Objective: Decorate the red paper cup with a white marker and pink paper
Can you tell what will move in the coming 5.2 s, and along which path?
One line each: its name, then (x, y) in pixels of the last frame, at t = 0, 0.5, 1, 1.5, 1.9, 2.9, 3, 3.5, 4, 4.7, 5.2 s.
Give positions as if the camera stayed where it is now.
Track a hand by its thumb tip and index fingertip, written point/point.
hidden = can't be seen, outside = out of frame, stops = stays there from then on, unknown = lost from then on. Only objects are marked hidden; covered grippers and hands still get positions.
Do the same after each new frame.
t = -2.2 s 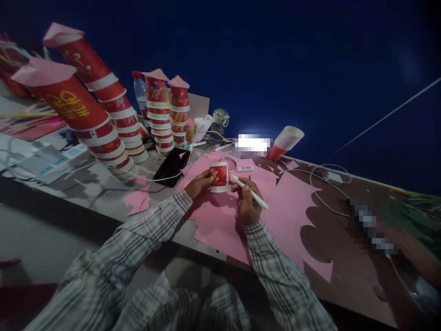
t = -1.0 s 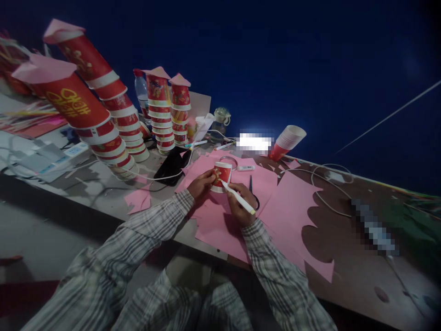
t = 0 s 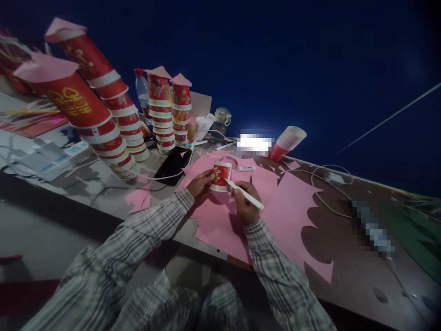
white marker: (245, 194) (253, 191) (254, 193) (244, 197) (238, 200) stops
left hand: (218, 174)/(222, 171) (215, 170)/(221, 168) (209, 168)/(218, 165) (214, 170)/(217, 167) (216, 173)/(217, 169) stops
right hand: (235, 188)/(234, 184) (244, 184)/(242, 182) (245, 188)/(241, 189) (235, 192)/(231, 183) (229, 194)/(225, 186) stops

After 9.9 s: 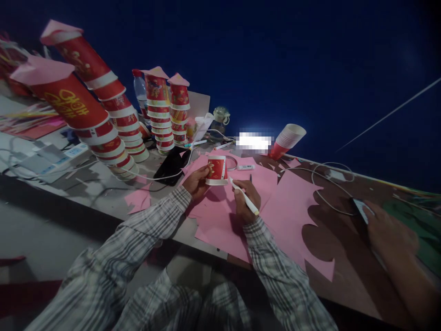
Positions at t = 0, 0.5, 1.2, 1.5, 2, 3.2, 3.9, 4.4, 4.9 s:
right hand: (235, 190)/(231, 183) (236, 191)/(230, 185) (242, 188)/(238, 181) (244, 188)/(242, 178) (244, 188)/(239, 180) (235, 192)/(231, 184) (230, 192)/(227, 183) stops

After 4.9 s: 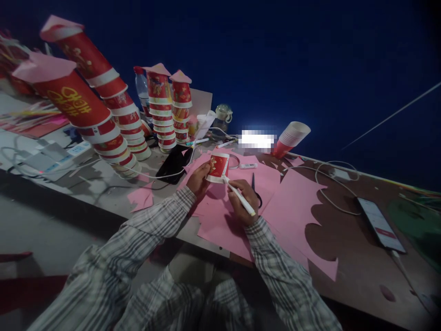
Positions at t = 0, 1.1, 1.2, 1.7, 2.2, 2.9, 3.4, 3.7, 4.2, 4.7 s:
red paper cup: (218, 167) (218, 168) (221, 170) (219, 169) (217, 167) (228, 178) (233, 176) (229, 176) stops
white marker: (240, 197) (239, 200) (236, 199) (235, 200) (243, 193) (247, 185) (249, 187) (247, 188) (259, 187) (260, 188)
left hand: (211, 162)/(216, 161) (213, 165)/(216, 161) (215, 166)/(218, 162) (214, 166)/(215, 160) (212, 161)/(215, 161) (221, 169)/(230, 171) (226, 185)/(229, 168) (231, 191)/(230, 170) (228, 182)/(227, 171) (228, 184)/(227, 172)
right hand: (231, 192)/(227, 184) (229, 195)/(225, 186) (226, 196)/(223, 184) (226, 195)/(222, 185) (236, 189)/(234, 178) (236, 180)/(241, 172) (233, 184)/(252, 168) (232, 184)/(248, 169) (251, 181)/(259, 168) (258, 183)/(250, 175)

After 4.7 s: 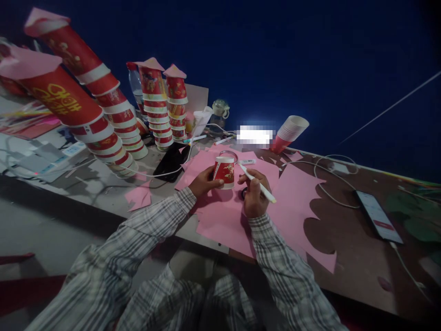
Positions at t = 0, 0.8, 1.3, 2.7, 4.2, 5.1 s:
white marker: (258, 184) (255, 186) (255, 185) (251, 186) (248, 189) (244, 190)
right hand: (255, 178)/(248, 171) (246, 178)/(241, 175) (245, 178)/(240, 175) (244, 179)/(238, 175) (240, 182)/(235, 176) (235, 184)/(231, 175)

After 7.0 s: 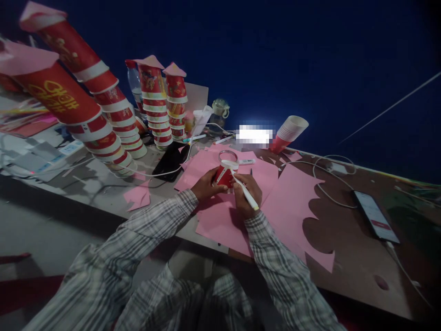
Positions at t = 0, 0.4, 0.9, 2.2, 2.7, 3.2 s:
white marker: (245, 192) (250, 188) (249, 193) (249, 192) (252, 183) (245, 183)
left hand: (229, 189)/(226, 169) (228, 188)/(226, 169) (228, 186)/(225, 169) (228, 187)/(226, 169) (227, 184)/(227, 168) (220, 180)/(227, 170)
right hand: (236, 184)/(233, 176) (242, 180)/(238, 174) (239, 183)/(235, 178) (239, 182)/(234, 177) (246, 179)/(245, 168) (234, 178)/(239, 166)

